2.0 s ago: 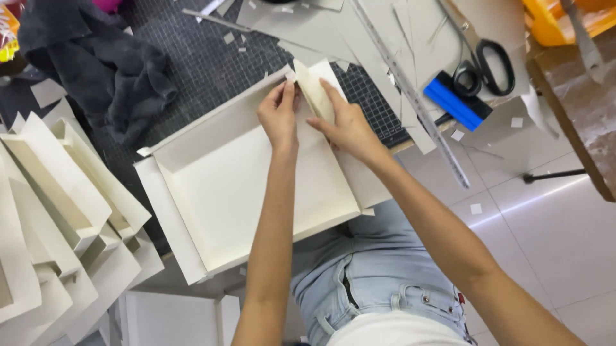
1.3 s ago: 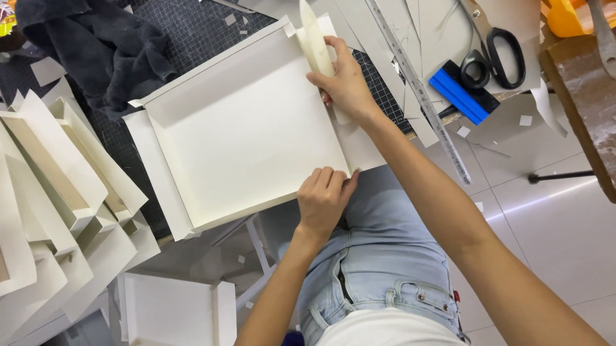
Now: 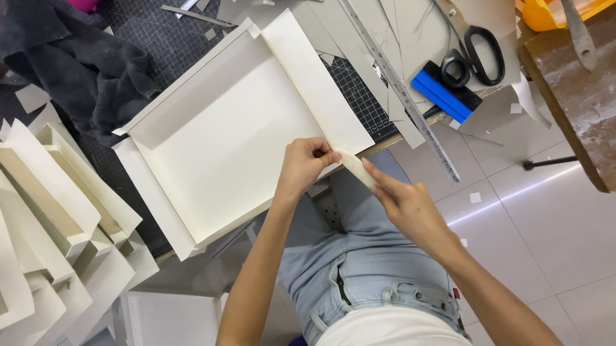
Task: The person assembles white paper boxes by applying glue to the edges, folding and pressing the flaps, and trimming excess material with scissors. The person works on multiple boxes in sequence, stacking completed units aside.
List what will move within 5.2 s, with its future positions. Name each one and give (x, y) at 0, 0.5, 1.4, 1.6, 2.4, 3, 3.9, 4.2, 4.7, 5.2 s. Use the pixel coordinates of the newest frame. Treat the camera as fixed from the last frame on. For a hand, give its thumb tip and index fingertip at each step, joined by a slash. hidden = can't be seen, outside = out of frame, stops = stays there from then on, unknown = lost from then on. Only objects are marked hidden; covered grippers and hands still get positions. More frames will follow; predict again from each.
shallow white paper box: (241, 139) (243, 142) (243, 141) (240, 145) (237, 149) (234, 148) (265, 177) (275, 182) (273, 189) (272, 192)
white bone folder: (361, 172) (356, 172) (359, 168) (361, 173) (357, 167) (362, 159) (350, 83) stops
black-handled scissors: (465, 38) (465, 38) (465, 38) (465, 38) (465, 38) (465, 38) (465, 38) (463, 36) (332, 91) (316, 99)
left hand: (344, 159)/(333, 164) (345, 159)/(333, 164) (341, 152)/(331, 157) (341, 153)/(331, 158) (341, 150)/(332, 155) (343, 146)/(335, 151) (346, 150)/(357, 139) (262, 81)/(240, 33) (276, 69)/(259, 27) (279, 70)/(261, 23)
right hand: (374, 192)/(361, 164) (373, 190)/(359, 164) (373, 185)/(360, 161) (375, 187)/(364, 162) (371, 183)/(361, 159) (374, 176)/(363, 153) (410, 86)/(396, 61) (475, 77)/(471, 36) (348, 123)/(344, 80) (332, 124)/(317, 92)

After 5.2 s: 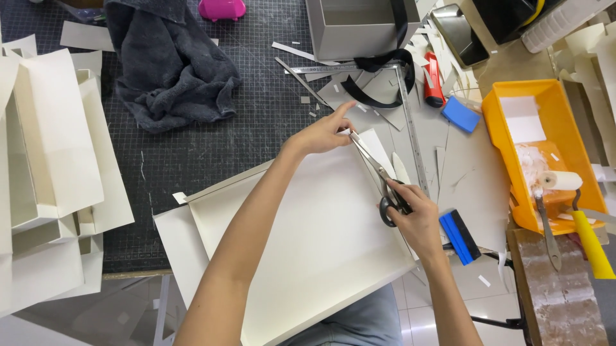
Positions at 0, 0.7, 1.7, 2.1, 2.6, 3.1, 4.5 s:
shallow white paper box: (294, 240) (296, 241) (296, 240) (296, 240) (297, 239) (303, 235) (283, 212)
black-handled scissors: (386, 183) (389, 185) (389, 185) (390, 184) (390, 184) (446, 213) (442, 293)
left hand: (349, 142)/(353, 102) (350, 152)/(360, 109) (355, 149)/(361, 112) (354, 149)/(361, 113) (353, 148)/(360, 113) (326, 121)/(319, 70) (400, 233)/(395, 236)
right hand: (384, 207)/(388, 178) (388, 212)/(392, 183) (388, 212)/(393, 185) (388, 211)/(394, 183) (393, 210)/(395, 183) (433, 242)/(452, 214) (437, 323)/(444, 288)

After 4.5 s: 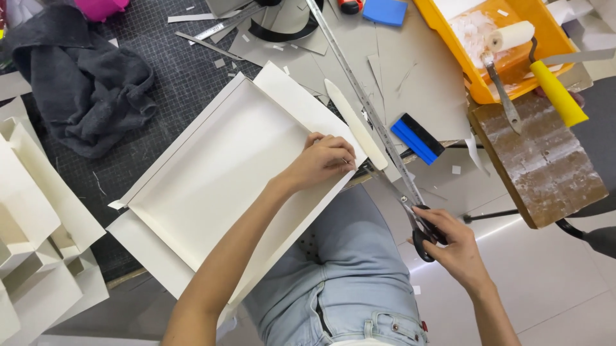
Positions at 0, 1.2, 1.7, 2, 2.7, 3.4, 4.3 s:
shallow white paper box: (236, 187) (235, 189) (215, 133) (233, 168) (238, 191) (229, 197) (222, 192)
white bone folder: (356, 125) (356, 125) (356, 125) (356, 125) (356, 125) (356, 125) (347, 115)
black-handled scissors: (412, 213) (402, 198) (452, 166) (439, 157) (417, 103) stops
left hand: (352, 168)/(350, 173) (351, 170)/(351, 160) (237, 45)/(229, 47) (125, 152)/(108, 152) (273, 98)/(271, 86) (268, 85)/(274, 89) (276, 90)/(271, 94)
right hand: (412, 243)/(412, 208) (415, 226)/(408, 200) (449, 194)/(458, 167) (431, 185)/(441, 160) (300, 134)/(307, 107) (281, 111)/(287, 83) (330, 123)/(337, 104)

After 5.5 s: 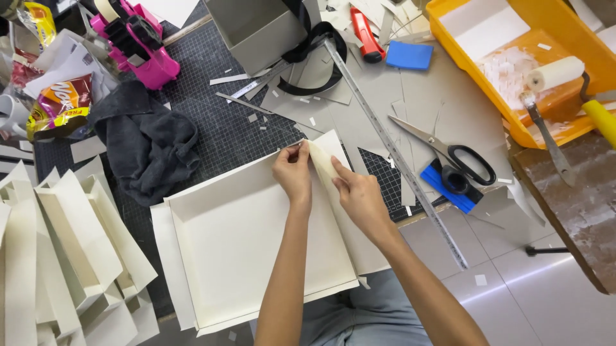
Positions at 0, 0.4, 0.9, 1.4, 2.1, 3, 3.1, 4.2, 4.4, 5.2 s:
shallow white paper box: (265, 235) (263, 234) (264, 232) (263, 235) (266, 237) (267, 240) (269, 242) (263, 239) (265, 236) (258, 221)
right hand: (336, 179)/(334, 160) (338, 184)/(335, 164) (335, 175)/(329, 157) (338, 180)/(334, 161) (339, 182)/(337, 163) (338, 184)/(336, 165) (338, 186)/(336, 165) (334, 184)/(332, 162) (334, 185)/(333, 163) (311, 190)/(325, 159)

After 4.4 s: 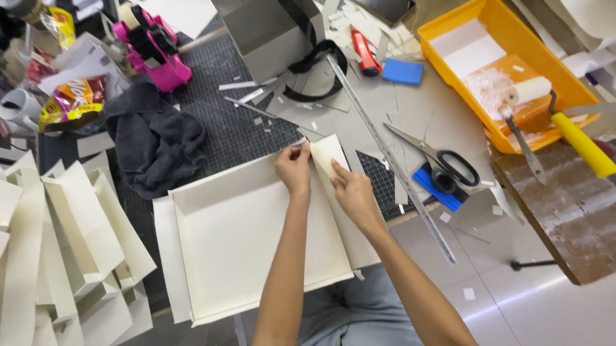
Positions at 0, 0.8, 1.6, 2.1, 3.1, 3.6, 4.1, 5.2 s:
shallow white paper box: (262, 233) (256, 219) (250, 219) (262, 213) (263, 214) (261, 214) (256, 214) (264, 250)
white bone folder: (325, 166) (323, 160) (324, 172) (357, 254) (354, 253) (355, 256) (351, 239) (381, 160)
left hand: (307, 149)/(305, 152) (303, 153)/(301, 149) (334, 261)/(330, 267) (344, 245)/(341, 243) (345, 241)/(342, 242) (344, 240)/(342, 241) (343, 238)/(342, 241) (356, 232)/(363, 228)
right hand: (333, 183)/(332, 164) (311, 187)/(325, 161) (328, 187)/(330, 175) (379, 281)/(370, 254) (383, 273)/(373, 249) (379, 279)/(369, 253) (372, 270)/(361, 245) (387, 206)/(371, 185)

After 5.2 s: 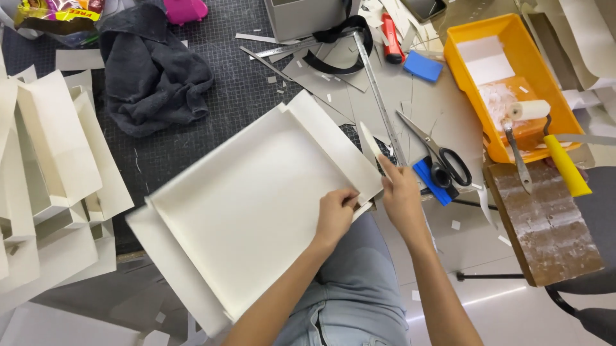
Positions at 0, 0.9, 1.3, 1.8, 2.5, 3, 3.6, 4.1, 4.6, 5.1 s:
shallow white paper box: (258, 207) (263, 222) (265, 222) (267, 221) (265, 213) (272, 218) (275, 219) (277, 219) (289, 207) (288, 184)
white bone folder: (372, 149) (388, 152) stops
black-handled scissors: (436, 154) (331, 146) (320, 137) (323, 136) (424, 191) (424, 215) (428, 218) (459, 187) (477, 156) (477, 156)
glue brush: (518, 158) (518, 158) (518, 158) (518, 158) (518, 158) (518, 158) (518, 158) (518, 158) (518, 158) (568, 80)
left hand: (354, 203)/(361, 200) (277, 116)/(275, 91) (278, 118)/(275, 91) (279, 117)/(275, 90) (362, 186)/(372, 185) (380, 191)/(377, 193) (383, 191)/(380, 192) (361, 185)/(353, 160) (305, 194)/(263, 154) (282, 139)/(275, 114)
right hand: (387, 184)/(377, 161) (335, 171)/(331, 140) (326, 160)/(315, 133) (326, 158)/(317, 133) (420, 216)/(425, 181) (442, 252)/(430, 222) (447, 253)/(434, 224) (464, 218)/(463, 191) (534, 184)/(582, 160) (546, 81)/(555, 82)

